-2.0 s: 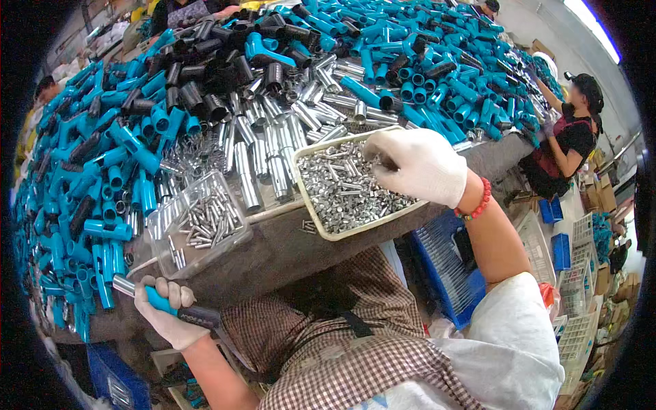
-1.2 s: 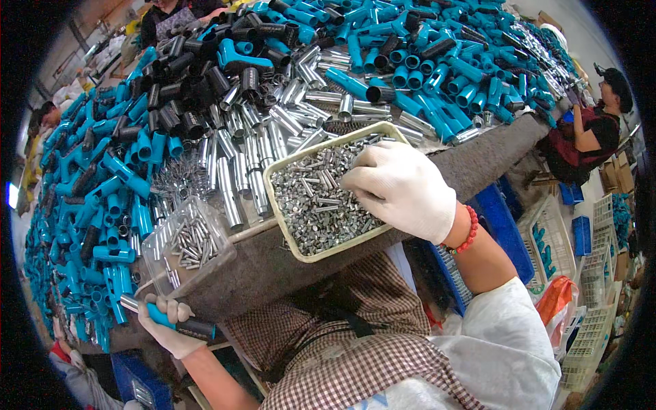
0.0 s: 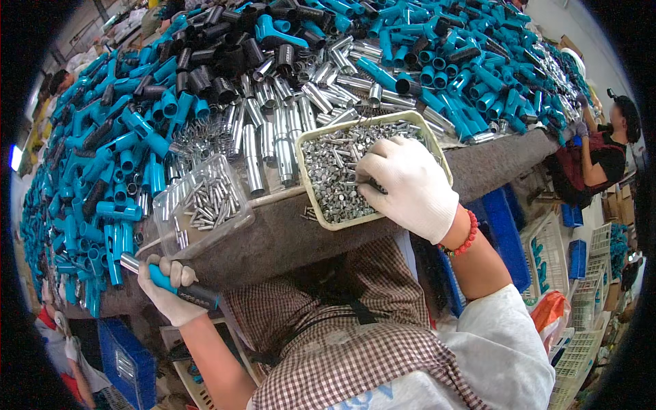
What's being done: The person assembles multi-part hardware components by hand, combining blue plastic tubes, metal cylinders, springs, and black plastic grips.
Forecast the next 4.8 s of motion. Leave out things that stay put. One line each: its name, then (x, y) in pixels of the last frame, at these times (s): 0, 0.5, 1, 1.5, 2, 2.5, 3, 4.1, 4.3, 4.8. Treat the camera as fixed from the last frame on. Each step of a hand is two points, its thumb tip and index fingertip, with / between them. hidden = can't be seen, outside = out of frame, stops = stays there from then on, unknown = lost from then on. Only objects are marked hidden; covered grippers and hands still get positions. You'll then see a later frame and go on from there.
blue tube with black grip and metal tip: (170, 282) (169, 285) (144, 275) (146, 275) (163, 286) (169, 280) (174, 279) (175, 276) (176, 275) (174, 282)
thin metal plunger rod: hidden hidden (468, 274) (457, 275) (462, 272) (396, 203) (346, 131) (365, 140) (341, 176) (370, 234)
left hand: (139, 262)/(152, 261) (140, 256)/(150, 255) (125, 249)/(134, 255) (127, 249)/(133, 256) (134, 260)/(145, 260) (140, 262)/(153, 259) (145, 259)/(158, 258) (146, 259)/(160, 255) (147, 255)/(160, 254) (141, 263)/(150, 262)
right hand: (367, 185)/(369, 177) (448, 198)/(446, 183) (468, 270)/(470, 269) (456, 273)/(460, 273) (460, 274)/(464, 273) (400, 211)/(405, 200) (347, 137)/(354, 133) (351, 145)/(359, 136) (322, 177)/(328, 167) (350, 232)/(359, 228)

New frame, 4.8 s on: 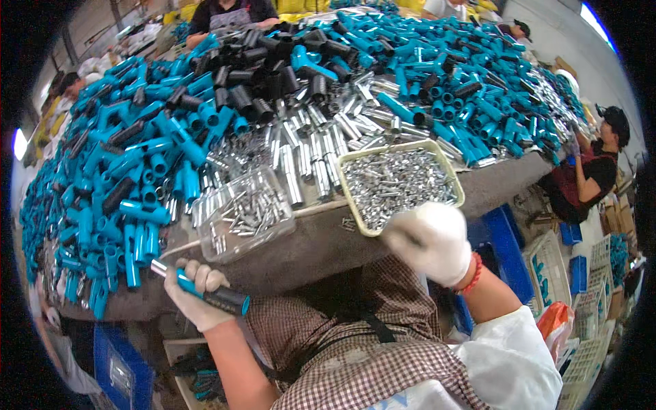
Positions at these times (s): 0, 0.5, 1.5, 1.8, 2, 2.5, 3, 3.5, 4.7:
blue tube with black grip and metal tip: (199, 288) (202, 287) (206, 281) (196, 289) (202, 285) (189, 275) (185, 278) (189, 284) (205, 307)
blue pistol-shaped handle: (309, 64) (309, 64) (309, 64) (309, 64) (309, 64) (309, 64) (308, 59) (312, 257) (322, 315)
thin metal plunger rod: (405, 236) (375, 249) (299, 277) (278, 286) (259, 291) hidden hidden hidden hidden
coiled metal spring: hidden (368, 112) (257, 276) (244, 286) (248, 288) (242, 272) (243, 284) (243, 285) hidden
left hand: (165, 266)/(176, 266) (173, 264)/(187, 263) (161, 273)/(179, 267) (156, 289)/(172, 277) (160, 281)/(176, 272) (154, 266)/(167, 259) (153, 268)/(167, 261) (150, 272)/(163, 273) (155, 283)/(181, 300)
right hand: (388, 234)/(395, 232) (374, 113)/(369, 110) (298, 276)/(282, 262) (279, 290)/(262, 281) (264, 294)/(253, 282) (241, 188)/(235, 176) (313, 73)/(311, 43) (315, 275)/(306, 232) (313, 324)/(290, 296)

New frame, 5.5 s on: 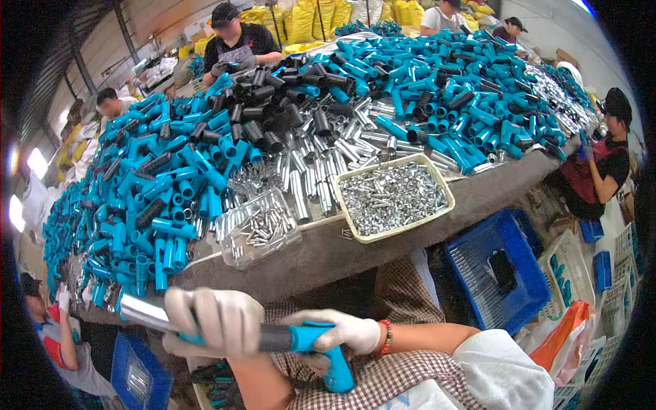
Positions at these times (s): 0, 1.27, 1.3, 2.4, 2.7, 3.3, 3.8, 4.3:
blue tube with black grip and metal tip: (210, 330) (268, 330) (274, 335) (288, 358) (292, 365) (254, 336) outside outside
blue pistol-shaped handle: (323, 346) (329, 304) (330, 305) (387, 325) (325, 340) (296, 328) outside outside
left hand: (163, 322)/(187, 320) (294, 345)/(280, 324) (295, 346)/(282, 323) (311, 340)/(303, 316) (311, 376)/(309, 343) (289, 355)/(269, 348) (230, 409)/(239, 405) outside
right hand: (317, 342)/(274, 320) (345, 307)/(318, 288) (339, 324)/(306, 304) (315, 302)/(293, 279) (341, 362)/(316, 329) (313, 334)/(300, 315) (298, 345)/(286, 339) (307, 352)/(299, 348)

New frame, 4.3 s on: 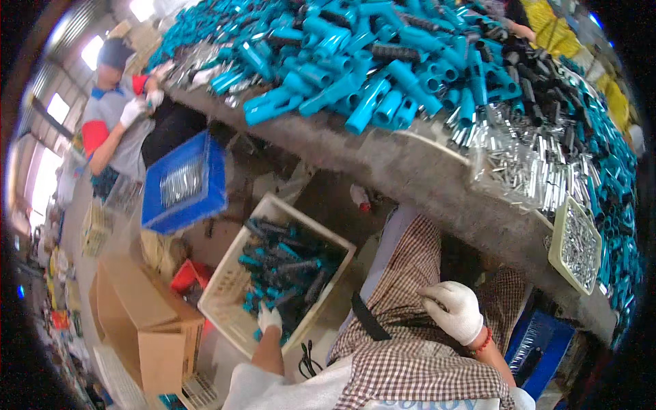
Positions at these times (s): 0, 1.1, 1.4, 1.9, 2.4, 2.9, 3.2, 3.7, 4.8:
blue slotted plastic housing: (414, 86) (412, 94) (422, 72) hidden hidden hidden hidden hidden hidden
left hand: (277, 308)/(261, 299) (403, 106)/(420, 59) (410, 81)/(437, 47) (442, 44)/(454, 18) (488, 43)/(500, 34) (467, 71)/(481, 47) (452, 65)/(470, 55) (461, 46)/(465, 33) (482, 80)/(473, 48)
right hand: (427, 301)/(425, 293) (506, 271)/(512, 259) (504, 273)/(510, 261) (498, 279)/(506, 262) (498, 282)/(507, 262) (495, 283)/(502, 268) (499, 281)/(507, 264) (504, 281)/(513, 260) (503, 278)/(515, 256)

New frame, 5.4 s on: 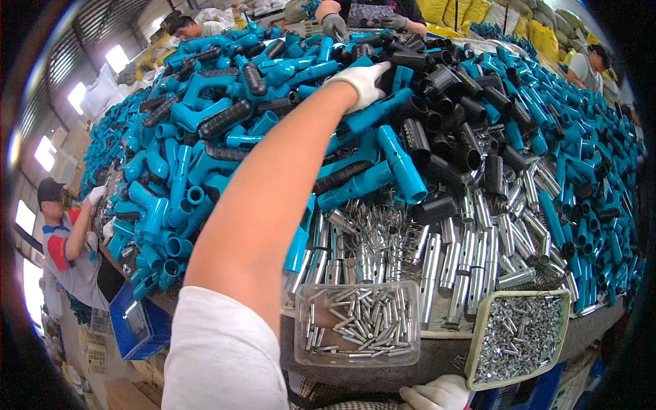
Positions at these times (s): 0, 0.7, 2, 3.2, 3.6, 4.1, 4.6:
blue handle with black ribbed grip: hidden hidden (241, 215) (230, 194) (234, 184) (245, 107) (313, 50)
left hand: (376, 91)/(384, 66) (350, 126)/(370, 92) (232, 267)/(201, 232) (235, 286)/(191, 246) (226, 285)/(187, 248) stops
right hand: (404, 401)/(405, 390) (401, 396)/(405, 386) (408, 381)/(411, 377) (246, 201)/(220, 186) (254, 190)/(224, 179) (257, 122)/(242, 93) (312, 67)/(320, 37)

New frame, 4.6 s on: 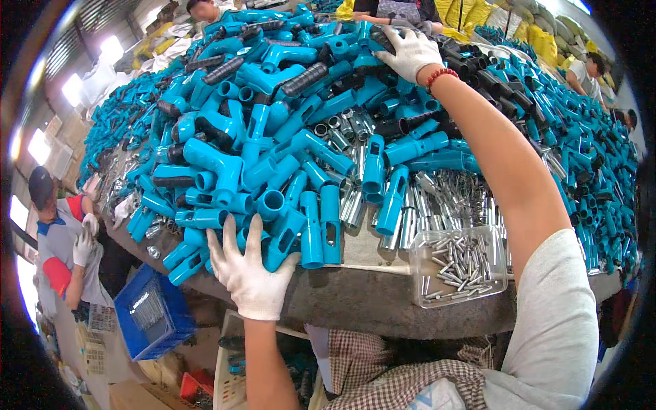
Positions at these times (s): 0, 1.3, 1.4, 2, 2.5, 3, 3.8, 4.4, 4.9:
left hand: (287, 259)/(254, 219) (278, 255)/(250, 219) (274, 256)/(248, 218) (272, 258)/(247, 220) (273, 258)/(249, 219) (276, 256)/(250, 221) (283, 263)/(255, 226) (278, 265)/(252, 227) (272, 266)/(249, 227)
right hand: (380, 53)/(387, 29) (332, 178)/(309, 165) (325, 175)/(308, 161) (292, 172)/(272, 155) (292, 142)/(251, 128) (354, 76)/(344, 59) (298, 123)/(272, 124) (299, 100)/(269, 106) (293, 101)/(266, 100)

